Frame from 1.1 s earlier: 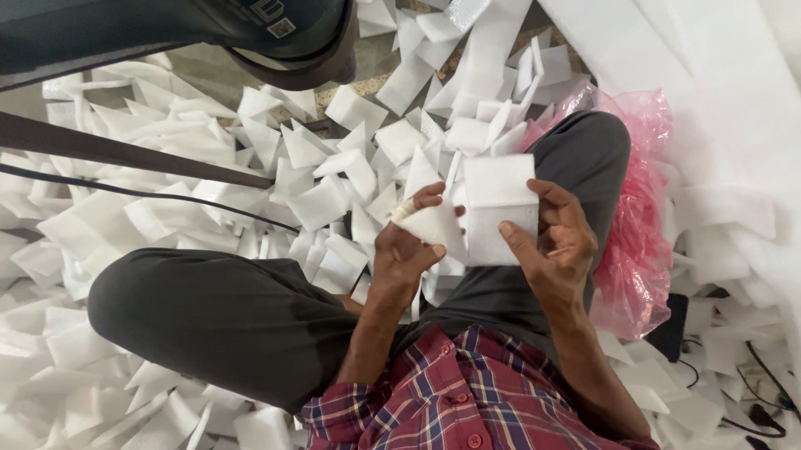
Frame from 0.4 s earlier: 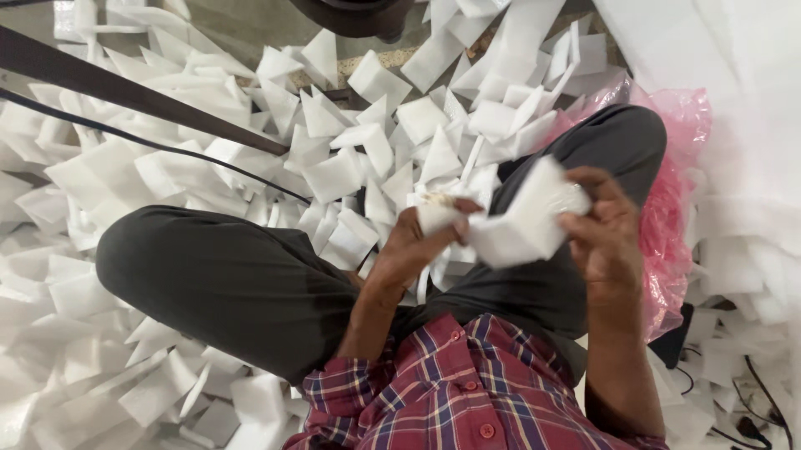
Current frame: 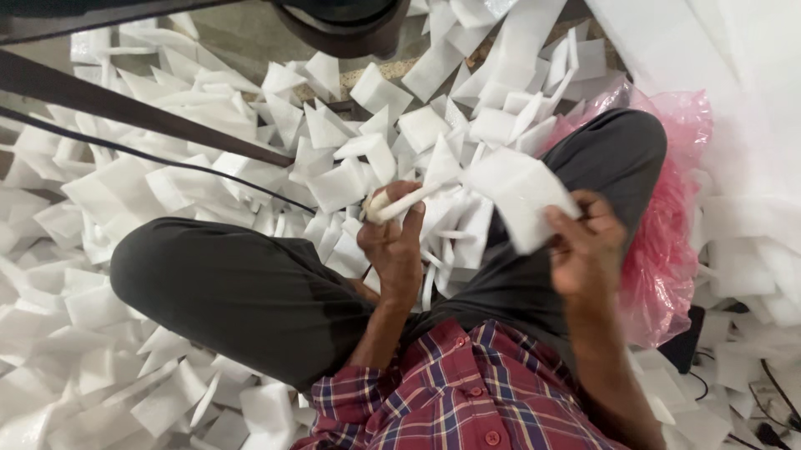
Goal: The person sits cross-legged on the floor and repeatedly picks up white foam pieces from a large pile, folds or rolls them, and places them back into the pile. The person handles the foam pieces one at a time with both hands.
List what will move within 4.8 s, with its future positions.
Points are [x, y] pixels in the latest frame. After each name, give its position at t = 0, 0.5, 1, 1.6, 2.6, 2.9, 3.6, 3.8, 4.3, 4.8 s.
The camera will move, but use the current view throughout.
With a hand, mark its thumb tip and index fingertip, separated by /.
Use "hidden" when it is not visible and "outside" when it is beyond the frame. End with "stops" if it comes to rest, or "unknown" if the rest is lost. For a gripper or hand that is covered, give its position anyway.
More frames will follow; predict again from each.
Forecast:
folded white foam piece: [523, 195] [499, 202] [495, 206] [486, 205] [460, 199] [455, 200] [446, 180] [439, 160] [417, 79] [431, 192]
triangular white foam piece: [408, 200] [461, 205] [450, 201] [448, 200] [423, 198] [418, 201] [405, 190] [396, 171] [368, 107] [400, 197]
left hand: [423, 206]/[411, 188] [442, 229]/[444, 190] [454, 220]/[440, 205] [457, 225]/[443, 179] [425, 208]/[414, 165] [397, 208]/[410, 163] [321, 216]/[388, 146] [303, 203]/[378, 121] [282, 106]/[374, 39] [348, 205]/[393, 161]
right hand: [553, 210]/[567, 194] [506, 219]/[534, 175] [499, 228]/[526, 170] [493, 226]/[516, 166] [464, 219]/[487, 163] [461, 215]/[480, 159] [452, 194]/[468, 134] [447, 174]/[462, 111] [398, 75]/outside [426, 202]/[440, 142]

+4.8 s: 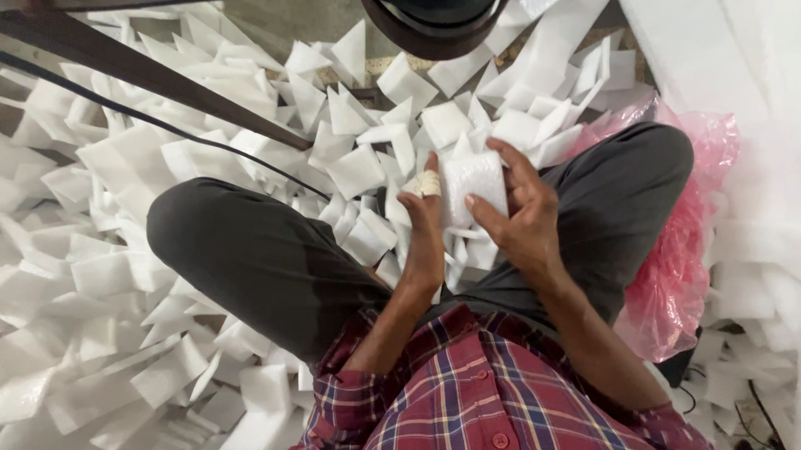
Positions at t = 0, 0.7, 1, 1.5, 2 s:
folded white foam piece: [476, 189] [504, 214] [535, 215] [534, 205] [515, 219]
triangular white foam piece: [443, 191] [473, 213] [492, 215] [492, 208] [460, 216]
left hand: [396, 195]/[434, 154] [427, 219]/[462, 174] [426, 222]/[472, 172] [479, 234]/[476, 196] [471, 241]/[450, 183]
right hand: [470, 198]/[490, 139] [502, 224]/[523, 175] [542, 221]/[561, 171] [541, 229]/[569, 183] [516, 267]/[540, 223]

